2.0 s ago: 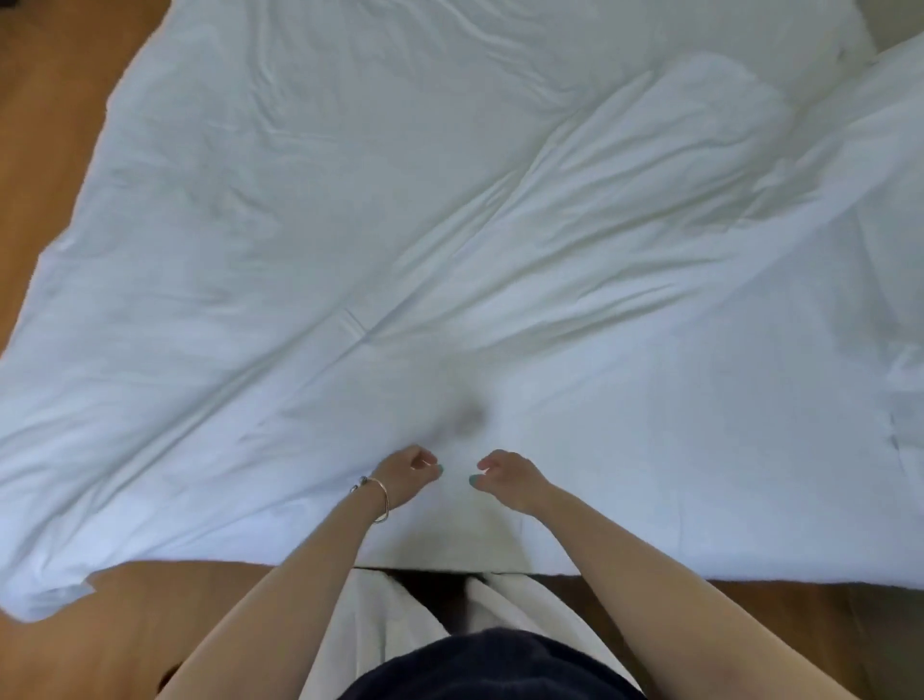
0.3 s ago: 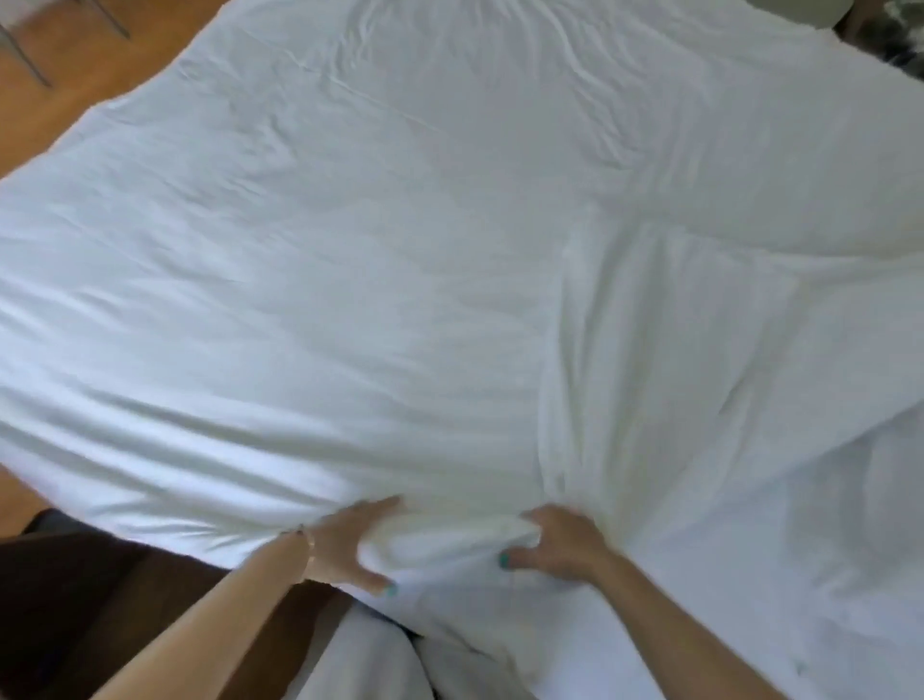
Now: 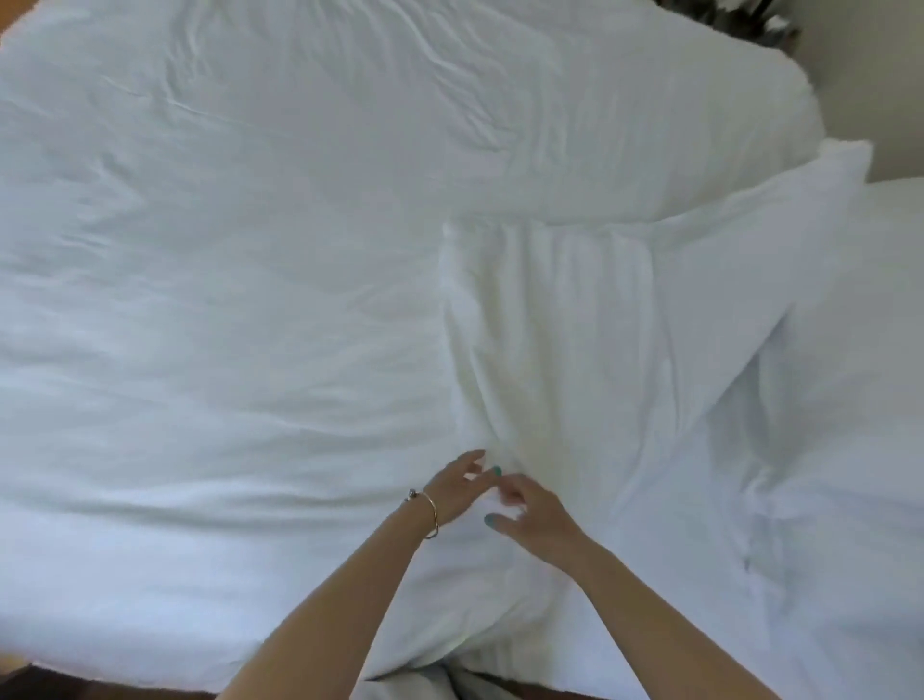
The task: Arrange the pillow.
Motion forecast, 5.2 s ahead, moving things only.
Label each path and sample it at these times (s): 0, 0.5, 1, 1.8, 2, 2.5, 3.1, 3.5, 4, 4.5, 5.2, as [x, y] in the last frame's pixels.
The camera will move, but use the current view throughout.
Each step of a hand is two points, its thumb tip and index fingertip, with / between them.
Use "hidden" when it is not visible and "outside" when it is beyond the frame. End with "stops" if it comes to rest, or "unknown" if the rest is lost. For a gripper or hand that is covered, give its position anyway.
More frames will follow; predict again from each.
white duvet sheet: [361, 303] [429, 302] [580, 351] [648, 322] [849, 364] [917, 434] outside outside outside outside outside
left hand: [501, 473]/[487, 453] [529, 392]/[458, 362] [697, 549]/[691, 479] [782, 480]/[756, 408] outside outside outside outside outside outside outside
right hand: [484, 526]/[493, 491] [538, 474]/[533, 397] [724, 475]/[727, 446] [788, 559]/[806, 435] [918, 599]/outside outside outside outside outside outside outside

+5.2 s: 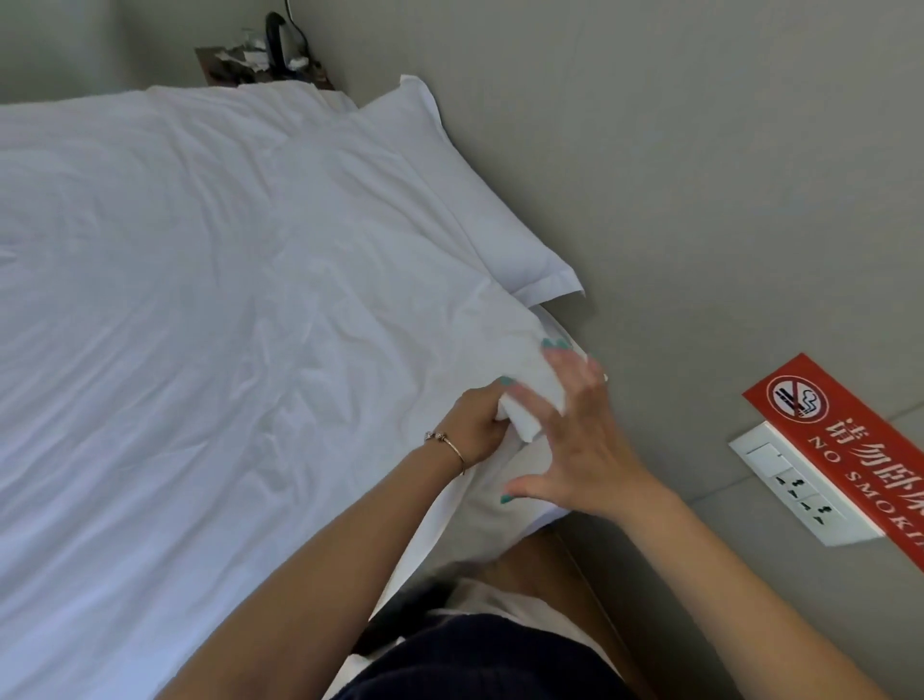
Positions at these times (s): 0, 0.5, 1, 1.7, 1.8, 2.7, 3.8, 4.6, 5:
white duvet sheet: [217, 346] [234, 341] [128, 369] outside outside [25, 164] [224, 180] [88, 170] [96, 160]
left hand: [510, 407]/[518, 391] [509, 429]/[509, 401] [334, 466]/[361, 440] [40, 568]/[71, 527] outside outside [240, 173]/[231, 177] [163, 198]/[155, 181] [190, 181]/[185, 168]
right hand: [494, 491]/[499, 374] [537, 381]/[505, 359] [456, 416]/[411, 347] [368, 300]/[336, 303] [353, 300]/[318, 297] outside [338, 120]/[372, 107] [321, 134]/[338, 121] [321, 159]/[358, 141]

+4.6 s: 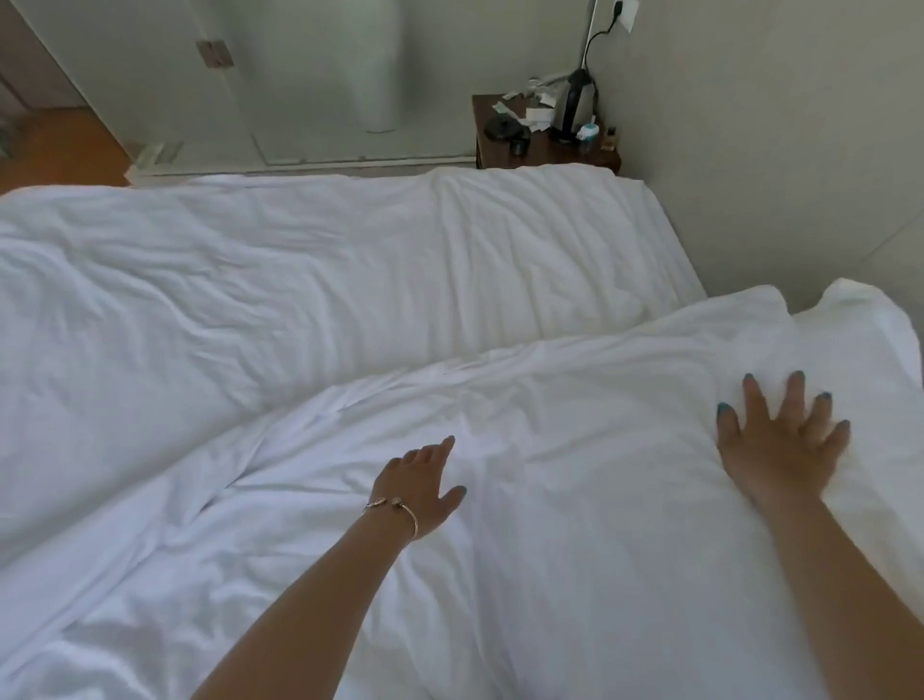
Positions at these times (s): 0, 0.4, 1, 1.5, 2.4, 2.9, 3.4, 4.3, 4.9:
white duvet sheet: [375, 404] [391, 401] [391, 401] [581, 364] [617, 367] [625, 387] [519, 395] [430, 485] [377, 491]
white pillow: [881, 404] [881, 404] [881, 404] [881, 404] outside outside [915, 409] stops
left hand: [461, 482]/[451, 431] [507, 472]/[495, 422] [566, 469]/[587, 419] [780, 633]/[797, 488] [878, 625]/[840, 463] outside/[923, 493] [768, 686]/[744, 560] outside outside
right hand: [727, 409]/[754, 380] [762, 528]/[847, 505] [772, 572]/[904, 555] outside outside outside [885, 505]/outside [914, 685]/outside outside/[498, 691]

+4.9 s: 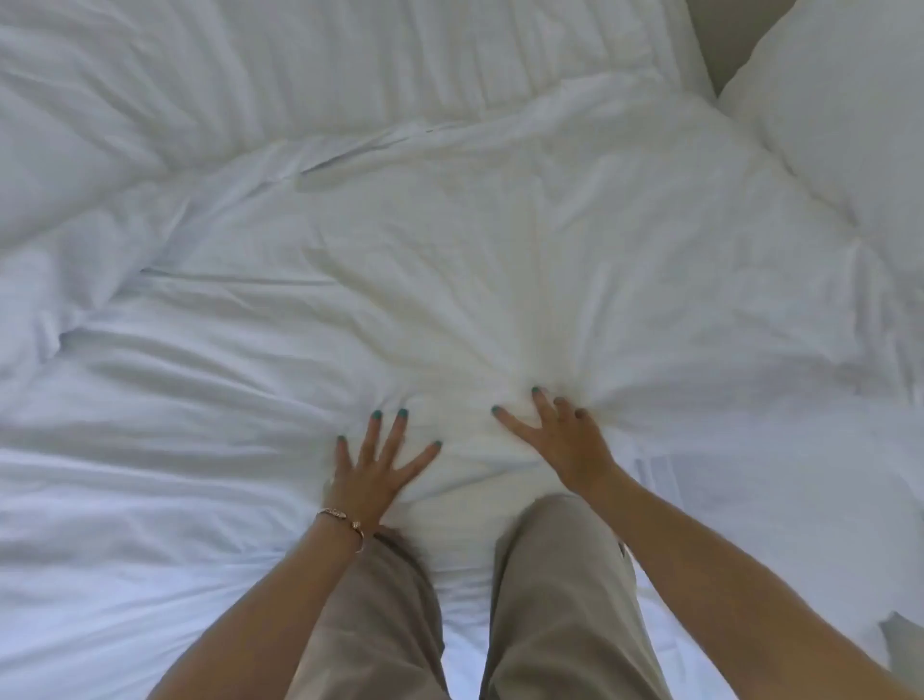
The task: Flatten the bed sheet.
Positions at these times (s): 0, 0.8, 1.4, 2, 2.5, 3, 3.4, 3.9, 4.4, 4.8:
white duvet sheet: [361, 245] [306, 129] [463, 118] [500, 86] [504, 91] [438, 142] [295, 172] [135, 190] [215, 205] [214, 181]
left hand: [363, 478]/[432, 443] [414, 298]/[417, 294] [540, 144]/[519, 76] [560, 111]/[536, 77] [570, 135]/[536, 106] [515, 215]/[483, 182] [407, 269]/[395, 238] [125, 299]/[106, 249] [160, 306]/[132, 256] [72, 327]/[38, 290]
right hand: [572, 469]/[507, 417] [550, 259]/[543, 252] [642, 115]/[651, 53] [628, 147]/[632, 134] [683, 104]/[684, 104] [571, 169]/[553, 159] [461, 240]/[470, 208] [183, 288]/[182, 217] [187, 291]/[187, 229] [230, 236]/[218, 186]

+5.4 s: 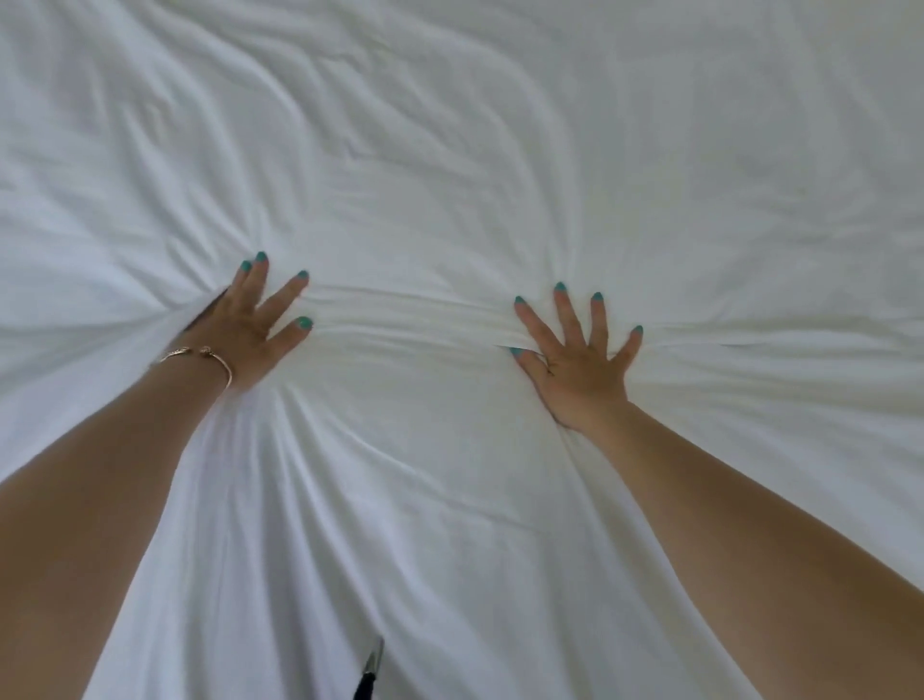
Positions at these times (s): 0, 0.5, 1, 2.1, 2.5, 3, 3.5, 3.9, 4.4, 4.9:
white duvet sheet: [462, 332] [522, 322] [554, 291] [684, 339] [536, 390] [456, 471] [273, 575] [209, 555] [87, 527] outside
left hand: [304, 323]/[302, 272] [429, 294]/[419, 296] [429, 257]/[416, 241] [678, 470]/[653, 401] [490, 635]/[428, 553] [470, 642]/[404, 564] outside/[32, 679] outside/[40, 668] outside outside
right hand: [519, 348]/[526, 302] [642, 329]/[638, 331] [639, 267]/[652, 278] [766, 515]/[776, 453] [745, 538]/[753, 473] [682, 578]/[724, 528] outside outside outside outside

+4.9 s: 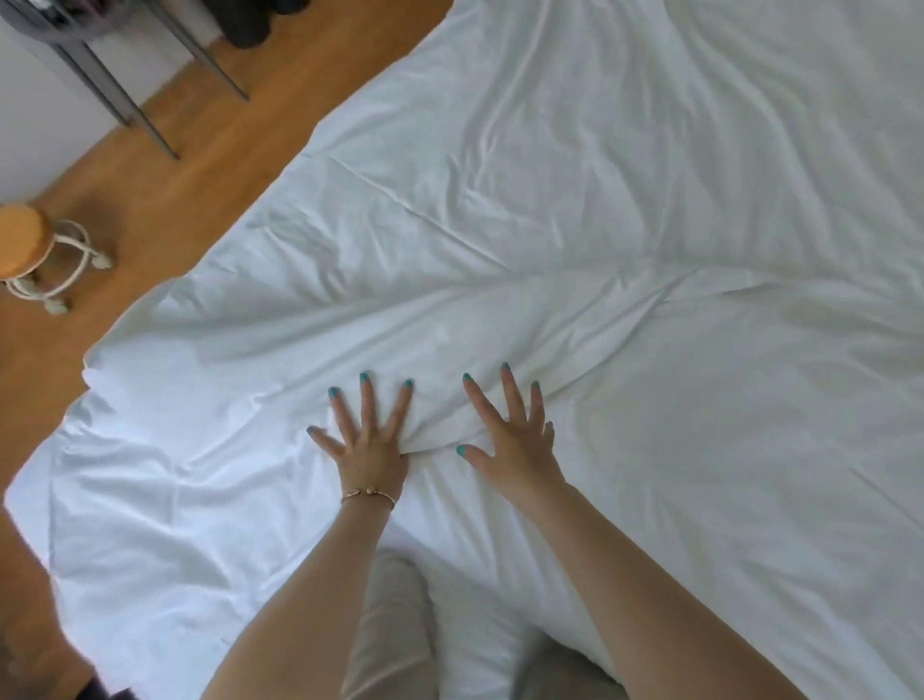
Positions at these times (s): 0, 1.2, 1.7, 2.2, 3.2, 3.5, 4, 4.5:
white duvet sheet: [577, 318] [526, 235] [502, 238] [505, 236] [397, 180] [408, 165] [367, 126] [487, 160]
left hand: [389, 461]/[401, 386] [440, 248]/[433, 209] [439, 249]/[437, 212] [442, 253]/[437, 215] [232, 257]/[252, 229] [259, 314]/[280, 236] [233, 190]/[237, 132] [371, 184]/[394, 150]
right hand: [462, 444]/[470, 378] [468, 285]/[503, 252] [490, 292]/[511, 264] [489, 291]/[511, 263] [268, 239]/[292, 186] [273, 213]/[288, 167] [252, 174]/[272, 141] [415, 227]/[448, 192]

